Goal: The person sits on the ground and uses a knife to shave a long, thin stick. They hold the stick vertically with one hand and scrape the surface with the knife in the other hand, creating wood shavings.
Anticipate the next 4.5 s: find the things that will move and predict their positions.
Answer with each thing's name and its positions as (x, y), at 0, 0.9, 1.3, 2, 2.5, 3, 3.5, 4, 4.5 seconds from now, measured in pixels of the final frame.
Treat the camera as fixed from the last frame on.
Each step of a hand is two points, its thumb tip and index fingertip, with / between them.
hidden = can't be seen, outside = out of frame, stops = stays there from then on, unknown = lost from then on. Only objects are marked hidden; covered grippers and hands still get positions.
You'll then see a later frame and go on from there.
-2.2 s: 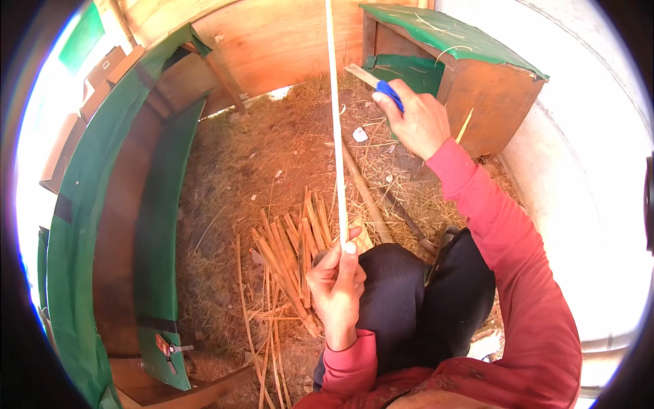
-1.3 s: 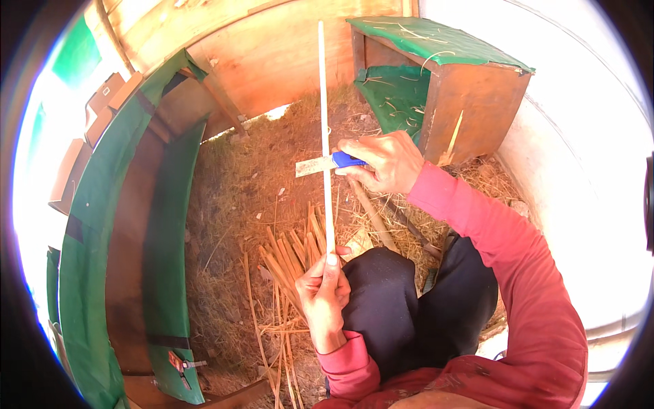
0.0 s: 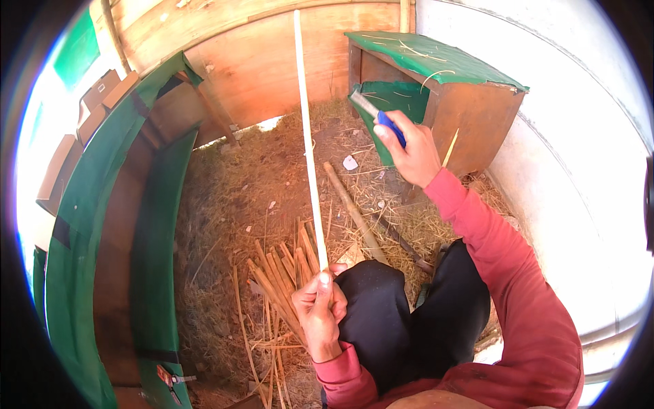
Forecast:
long thin pale bamboo stick: (309, 148) (363, 153) (330, 155) (306, 175) (316, 167) (350, 161) (337, 171) (324, 165) (343, 149)
blue-handled utility knife: (383, 120) (382, 132) (370, 155) (334, 231) (400, 138) (376, 153) (355, 189) (353, 204) (402, 114)
left hand: (324, 272)/(341, 268) (350, 265)/(348, 254) (336, 262)/(352, 258) (322, 262)/(346, 269) (330, 257)/(351, 263) (341, 264)/(363, 276) (330, 269)/(354, 289) (331, 267)/(354, 269) (344, 271)/(364, 273)
right hand: (375, 132)/(380, 123) (365, 147)/(371, 164) (350, 174)/(356, 171) (339, 244)/(348, 222) (397, 147)/(408, 143) (376, 169)/(381, 157) (361, 189)/(371, 177) (358, 211)/(362, 196) (398, 121)/(404, 120)

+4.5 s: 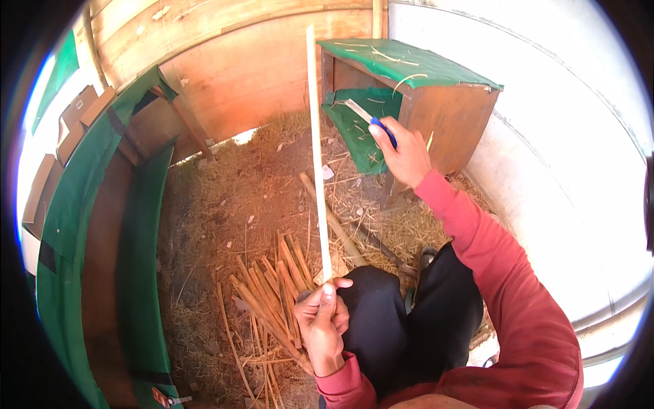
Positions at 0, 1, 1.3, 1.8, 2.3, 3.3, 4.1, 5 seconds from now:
long thin pale bamboo stick: (318, 162) (298, 190) (302, 189) (293, 192) (323, 165) (374, 178) (330, 203) (332, 204)
blue-handled utility knife: (376, 123) (346, 174) (326, 228) (351, 171) (364, 141) (407, 115) (369, 149) (351, 165)
left hand: (326, 283)/(346, 284) (305, 280)/(335, 297) (307, 280)/(333, 304) (305, 277)/(334, 284) (322, 282)/(341, 310) (340, 320)/(353, 349) (328, 318)/(349, 338) (328, 314)/(345, 336)
right hand: (373, 130)/(378, 129) (345, 184)/(347, 175) (334, 236)/(334, 219) (350, 182)/(353, 174) (362, 148)/(371, 151) (401, 120)/(407, 127) (354, 171)/(355, 183) (336, 184)/(339, 194)

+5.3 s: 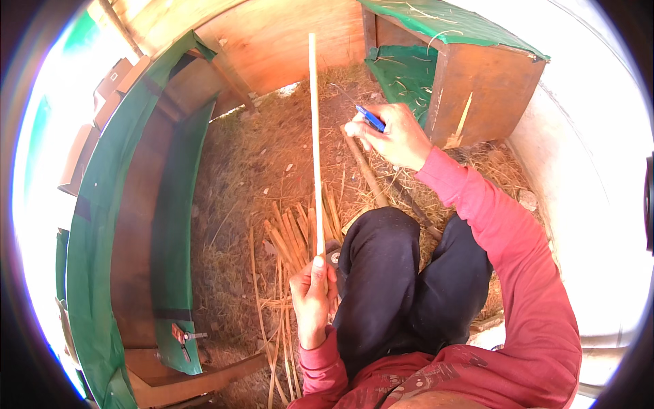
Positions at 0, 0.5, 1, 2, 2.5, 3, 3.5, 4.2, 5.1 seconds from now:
long thin pale bamboo stick: (316, 151) (315, 132) (326, 120) (305, 160) (345, 185) (319, 188) (339, 192) (264, 136) (280, 137)
blue-handled utility knife: (365, 113) (330, 143) (353, 129) (333, 197) (388, 98) (336, 174) (369, 104) (327, 154) (308, 201)
left hand: (316, 257)/(332, 281) (328, 231)/(339, 248) (327, 221)/(351, 234) (309, 234)/(327, 256) (330, 274)/(345, 301) (315, 269)/(325, 293) (328, 292)/(331, 321) (287, 218)/(304, 213) (296, 219)/(303, 210)
right hand: (350, 128)/(355, 132) (313, 160)/(329, 171) (329, 146)/(342, 156) (334, 198)/(344, 186) (389, 106)/(397, 99) (342, 184)/(341, 168) (367, 115)/(379, 111) (334, 169)/(328, 144) (326, 210)/(304, 187)

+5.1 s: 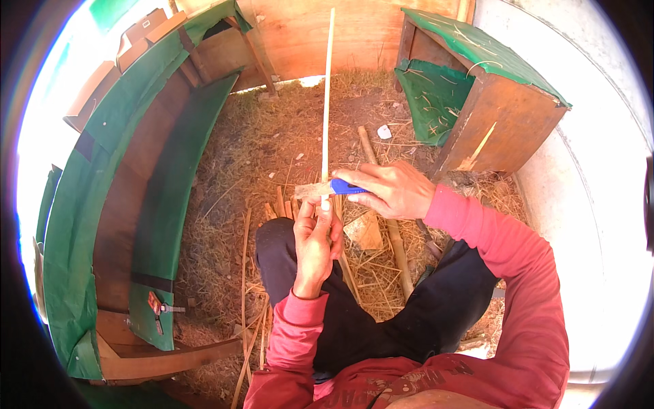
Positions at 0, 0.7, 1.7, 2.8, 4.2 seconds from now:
long thin pale bamboo stick: (326, 118) (348, 108) (381, 127) (342, 121) (358, 117)
blue-handled utility knife: (340, 187) (432, 83) (435, 78) (432, 100) (436, 105)
left hand: (324, 203)/(332, 196) (325, 201)/(335, 200) (345, 216)/(350, 211) (318, 214)/(330, 218) (310, 213)/(321, 213)
right hand: (356, 200)/(340, 173) (414, 106)/(420, 95) (424, 97)/(437, 97) (429, 105)/(442, 113) (431, 117)/(441, 119)

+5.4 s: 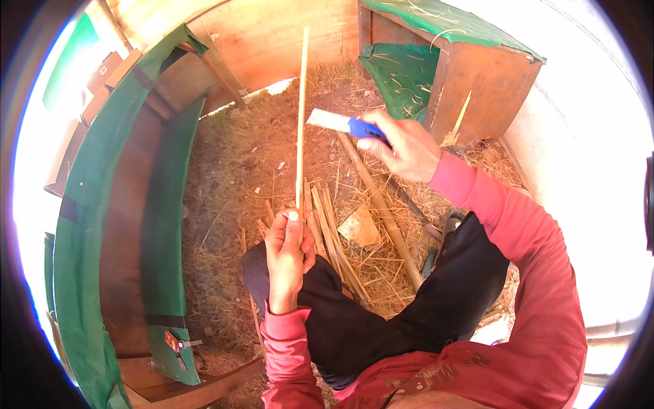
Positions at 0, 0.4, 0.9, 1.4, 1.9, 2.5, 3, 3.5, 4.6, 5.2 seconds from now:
long thin pale bamboo stick: (300, 128) (314, 130) (282, 130) (289, 127) (312, 128) (291, 129) (297, 122) (315, 128) (319, 164) (321, 149)
blue-handled utility knife: (358, 128) (348, 122) (328, 152) (334, 135) (328, 191) (346, 146) (324, 144) (334, 211) (336, 206) (341, 205)
left hand: (292, 212)/(307, 214) (298, 214)/(320, 215) (291, 211)/(307, 210) (308, 223)/(320, 217) (306, 216)/(327, 217) (291, 209)/(312, 207) (299, 215)/(317, 212) (319, 224)/(333, 227) (315, 235)/(335, 240) (305, 232)/(333, 238)
right hand: (363, 141)/(366, 121) (351, 142)/(356, 125) (333, 172)/(334, 149) (349, 136)/(364, 132) (335, 204)/(354, 189) (352, 153)/(369, 149) (343, 133)/(364, 141) (343, 223)/(354, 197) (347, 203)/(369, 184) (353, 215)/(372, 203)

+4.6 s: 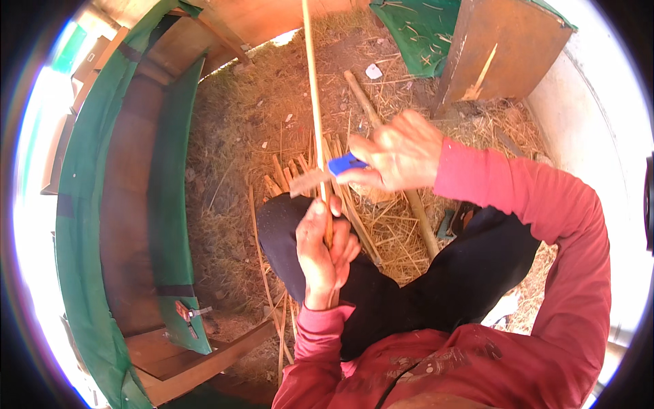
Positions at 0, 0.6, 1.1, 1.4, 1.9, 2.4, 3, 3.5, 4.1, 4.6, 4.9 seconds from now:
long thin pale bamboo stick: (317, 118) (318, 100) (317, 110) (305, 109) (272, 106) (286, 88) (283, 70) (275, 76) (293, 66) (288, 60) (309, 54)
blue-handled utility knife: (339, 166) (343, 167) (341, 180) (332, 167) (364, 50) (317, 157) outside (331, 141) (350, 35) (338, 142) (344, 67)
left hand: (314, 203)/(338, 208) (300, 199)/(334, 206) (301, 199)/(335, 208) (297, 195)/(328, 201) (289, 219)/(312, 220) (296, 182)/(317, 186) (300, 208)/(319, 216) (289, 175)/(319, 183) (296, 185)/(323, 197) (304, 185)/(329, 191) (317, 188)/(335, 195)
right hand: (352, 163)/(379, 140) (357, 180)/(382, 164) (351, 196)/(379, 173) (342, 182)/(371, 153) (370, 64)/(385, 65) (328, 171)/(349, 142) outside/(428, 6) (339, 157)/(353, 131) (345, 61)/(369, 57) (345, 157)/(354, 132) (352, 73)/(367, 61)

